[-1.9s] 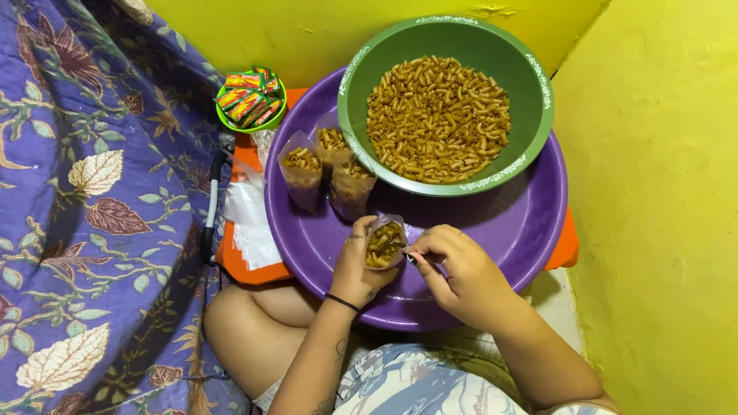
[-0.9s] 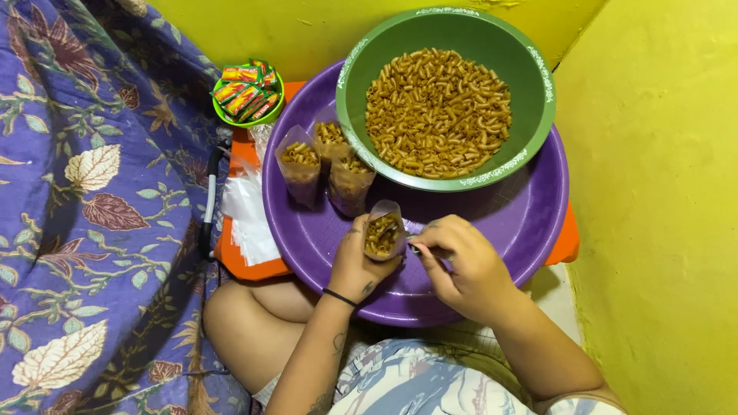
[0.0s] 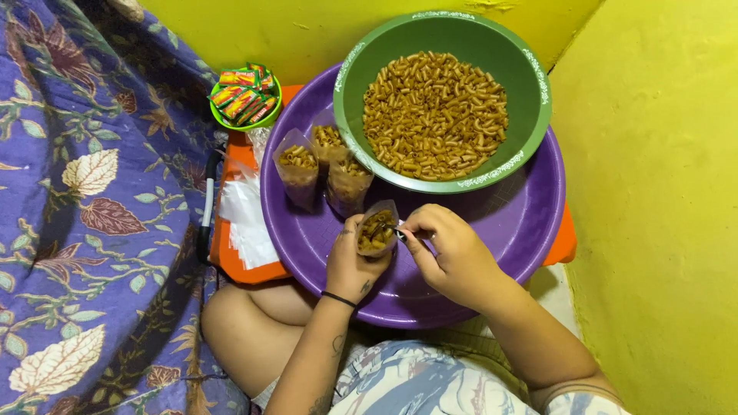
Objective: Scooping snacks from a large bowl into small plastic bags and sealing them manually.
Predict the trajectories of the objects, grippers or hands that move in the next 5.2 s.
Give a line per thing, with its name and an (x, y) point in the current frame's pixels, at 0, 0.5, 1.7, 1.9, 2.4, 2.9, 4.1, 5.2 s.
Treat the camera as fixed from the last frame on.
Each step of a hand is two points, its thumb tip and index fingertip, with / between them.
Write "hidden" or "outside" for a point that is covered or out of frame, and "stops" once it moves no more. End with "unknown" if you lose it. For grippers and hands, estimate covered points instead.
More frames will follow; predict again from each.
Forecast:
left hand: (390, 252)/(369, 223) (392, 252)/(371, 226) (396, 260)/(372, 226) (394, 254)/(373, 225) (397, 260)/(376, 226) (394, 256)/(373, 227) (407, 267)/(374, 217) (396, 264)/(376, 225)
right hand: (406, 227)/(405, 236) (409, 230)/(408, 237) (417, 239)/(414, 246) (411, 237)/(409, 246) (413, 239)/(409, 247) (419, 239)/(414, 244) (420, 238)/(416, 248) (414, 243)/(411, 251)

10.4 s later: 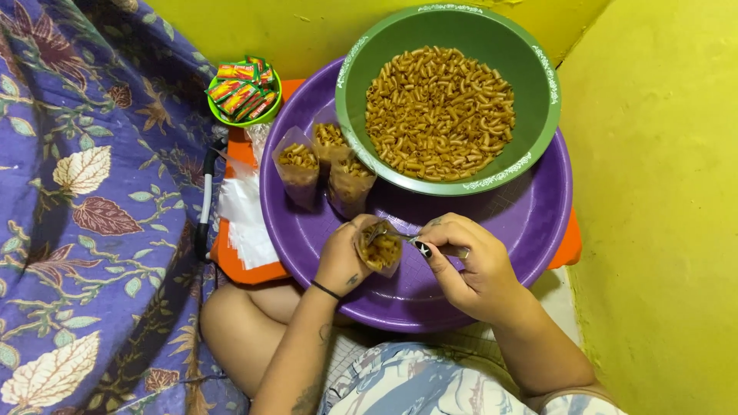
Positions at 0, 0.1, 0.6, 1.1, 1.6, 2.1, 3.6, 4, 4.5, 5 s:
small clear plastic bag of snacks: (379, 248) (376, 243) (377, 236) (379, 231) (372, 230) (369, 235) (374, 237) stops
metal spoon: (406, 236) (404, 236) (400, 231) (397, 229) (390, 232) (388, 235) (405, 232) (445, 169) (477, 123) (463, 135)
left hand: (386, 261)/(380, 223) (390, 253)/(375, 222) (394, 252)/(362, 215) (383, 249)/(370, 251) (380, 255)/(374, 255) (396, 257)/(361, 219) (386, 258)/(369, 217) (390, 258)/(364, 218) (392, 252)/(364, 237) (378, 258)/(355, 248)
right hand: (425, 240)/(418, 251) (421, 239)/(415, 250) (419, 237)/(412, 246) (417, 230)/(413, 240) (411, 234)/(408, 246) (409, 232)/(406, 245) (425, 236)/(420, 247) (487, 167)/(476, 172) (515, 117)/(511, 112) (501, 117)/(491, 116)

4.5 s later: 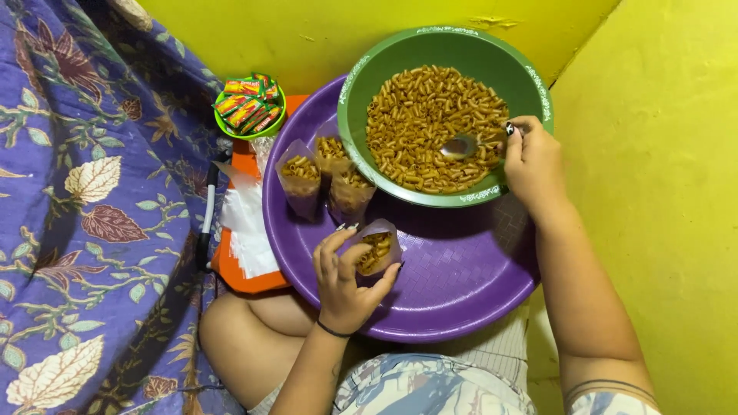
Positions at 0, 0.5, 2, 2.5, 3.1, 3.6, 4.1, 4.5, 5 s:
small clear plastic bag of snacks: (376, 249) (377, 251) (379, 251) (381, 252) (381, 254) (380, 259) (385, 260) (381, 260) (385, 266)
metal spoon: (479, 139) (464, 151) hidden (397, 268) (397, 268) (398, 275) (401, 272) (409, 261) (402, 271)
left hand: (396, 263)/(369, 248) (383, 269)/(360, 258) (406, 274)/(380, 238) (403, 276)/(378, 235) (403, 273)/(378, 234) (389, 282)/(377, 242) (397, 286)/(382, 243) (396, 278)/(382, 243) (405, 286)/(385, 246)
right hand: (515, 135)/(511, 129) (502, 134)/(492, 134) (461, 277)/(428, 251) (418, 273)/(403, 277) (419, 268)/(403, 271) (419, 279)/(402, 280) (424, 274)/(407, 276) (433, 269)/(415, 275) (423, 269)/(410, 277)

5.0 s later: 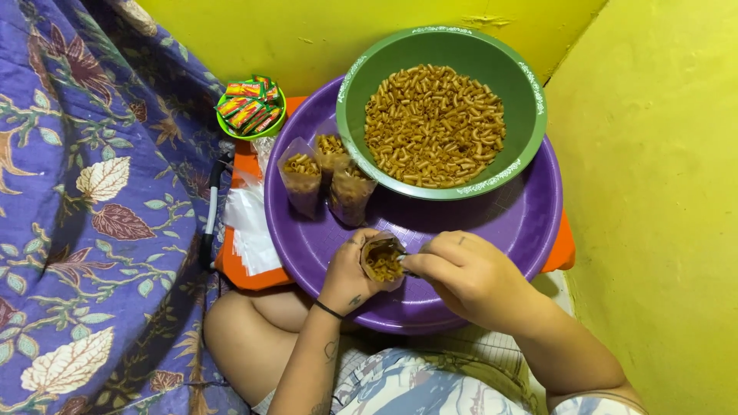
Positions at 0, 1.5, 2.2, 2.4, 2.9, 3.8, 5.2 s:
small clear plastic bag of snacks: (383, 259) (377, 248) (380, 255) (377, 261) (383, 243) (383, 247) (379, 252)
metal spoon: (399, 258) (413, 233) (397, 254) (402, 251) (403, 261) (398, 218) (443, 145)
left hand: (402, 279)/(383, 240) (397, 268)/(372, 230) (367, 279)/(370, 269) (353, 272)/(338, 251) (365, 230)/(364, 223) (405, 284)/(348, 221) (401, 275)/(369, 237)
right hand: (419, 256)/(407, 264) (435, 241)/(418, 244) (401, 281)/(382, 238) (411, 256)/(408, 245) (417, 262)/(408, 254) (415, 229)/(407, 215) (465, 122)/(450, 133)

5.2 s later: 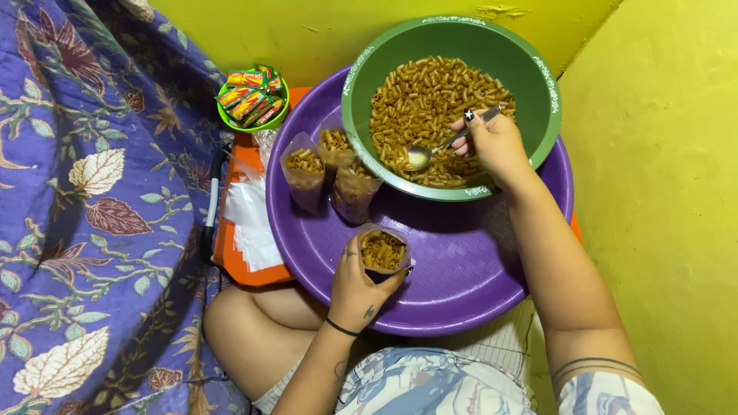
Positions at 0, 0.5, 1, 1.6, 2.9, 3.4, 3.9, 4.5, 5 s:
metal spoon: (450, 139) (459, 137) (454, 189) (444, 134) (455, 166) (425, 214) (409, 242) (405, 245) (412, 240)
left hand: (406, 275)/(372, 235) (406, 275)/(371, 235) (409, 275)/(376, 236) (409, 272)/(374, 228) (411, 265)/(381, 230) (412, 266)/(378, 229) (414, 268)/(378, 228) (412, 270)/(381, 227) (401, 277)/(390, 238)
right hand: (473, 115)/(458, 127) (488, 109)/(468, 122) (486, 164)/(465, 179) (463, 117)/(461, 114) (492, 129)/(469, 150) (465, 224)/(450, 222) (423, 249)/(416, 249) (411, 239)/(414, 245) (425, 241)/(420, 245)

